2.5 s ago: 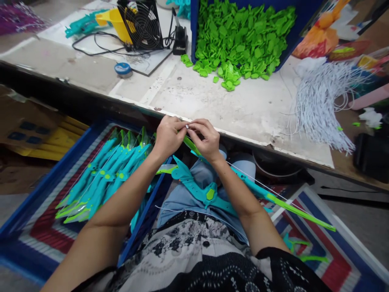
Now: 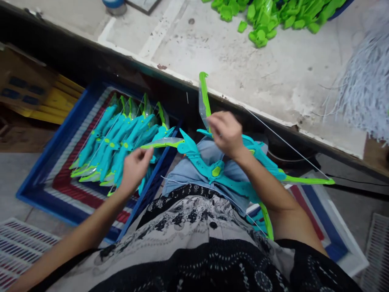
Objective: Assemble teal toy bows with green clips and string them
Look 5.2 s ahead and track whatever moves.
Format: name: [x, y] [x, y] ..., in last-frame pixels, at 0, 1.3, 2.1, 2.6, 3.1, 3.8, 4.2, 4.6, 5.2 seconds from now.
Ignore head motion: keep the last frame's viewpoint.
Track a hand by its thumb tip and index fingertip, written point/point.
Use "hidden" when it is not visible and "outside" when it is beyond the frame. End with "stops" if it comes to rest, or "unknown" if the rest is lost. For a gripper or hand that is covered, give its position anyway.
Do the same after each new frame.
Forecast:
teal toy bow with green tips: [255, 158] [198, 183] stops
teal toy bow with green tips: [216, 171] [219, 180] [220, 187] [215, 191] [213, 189] [200, 182] [201, 181] [207, 184] [211, 190]
left hand: [158, 147]/[157, 156] [145, 135]/[150, 135] [156, 134]/[151, 126] [153, 133]/[151, 130] [152, 128]/[160, 127] [138, 125]/[144, 127] [138, 121]/[139, 128] [152, 128]/[156, 125] [153, 136]/[159, 133]
right hand: [211, 122]/[205, 119] [177, 155]/[173, 139] [175, 156]/[171, 141] [144, 128]/[148, 129] unknown

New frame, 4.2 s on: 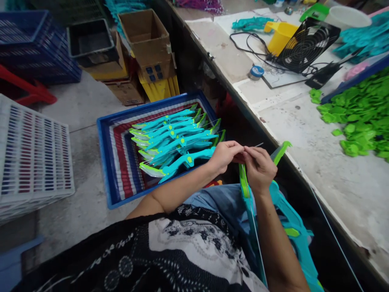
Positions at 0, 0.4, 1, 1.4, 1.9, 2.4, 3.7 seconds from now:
teal toy bow with green tips: [292, 229] [292, 229] [292, 229] [292, 229] [293, 223] [288, 223] [295, 247]
teal toy bow with green tips: [253, 223] [251, 230] [248, 238] [255, 249] [263, 256] [254, 246] [254, 211]
left hand: [247, 148]/[243, 151] [248, 156]/[251, 156] [241, 160]/[243, 160] [233, 167]/[235, 169] [230, 217]/[241, 220] [251, 226]/[271, 224] [254, 200]/[269, 206]
right hand: [245, 153]/[244, 147] [251, 155]/[247, 155] [244, 165]/[241, 163] [238, 166]/[235, 166] [283, 221]/[301, 215] [271, 225]/[276, 211] outside

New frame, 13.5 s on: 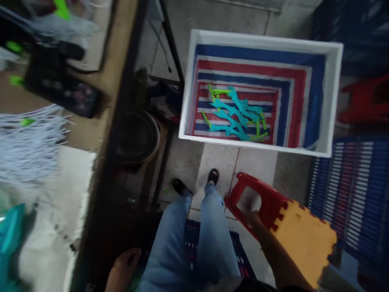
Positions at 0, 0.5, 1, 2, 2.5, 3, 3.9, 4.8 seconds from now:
left hand: [141, 251]/[143, 250] [97, 288]/[105, 274] outside outside outside unknown

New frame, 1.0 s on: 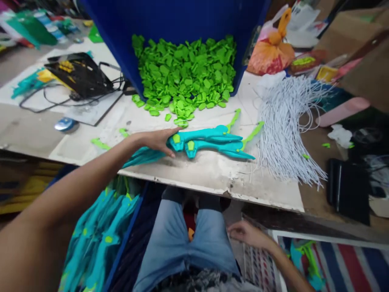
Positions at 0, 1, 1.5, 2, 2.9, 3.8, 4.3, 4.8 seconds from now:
teal toy bow with green tips: [191, 147] [23, 270] [68, 231] [73, 232] [81, 234] [83, 228] hidden hidden
teal toy bow with green tips: [176, 141] [7, 289] [62, 240] [69, 233] [79, 223] [79, 223] hidden hidden
white crate with striped liner: [331, 264] [331, 264] [331, 264] [331, 264] [331, 264] [331, 264] outside outside
left hand: [176, 155]/[181, 127] [19, 289]/outside [60, 246]/[50, 238] unknown
right hand: [228, 225]/[228, 231] [136, 228]/[137, 229] [133, 217]/[136, 218] [123, 220]/[126, 221] [145, 207]/[147, 206] [233, 245]/[236, 236] outside [242, 257]/[244, 255]

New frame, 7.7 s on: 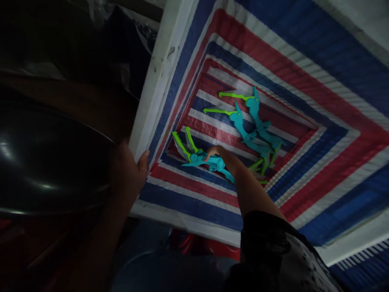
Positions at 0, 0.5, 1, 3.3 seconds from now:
white crate with striped liner: [255, 126] [253, 126] [292, 144] hidden
unstrung teal toy bow: [214, 165] [229, 227] hidden hidden
unstrung teal toy bow: [213, 160] [225, 189] [250, 248] outside
unstrung teal toy bow: [219, 165] [231, 192] [252, 237] outside
left hand: [147, 153]/[128, 137] [147, 153]/[129, 137] [145, 170]/[118, 149] unknown

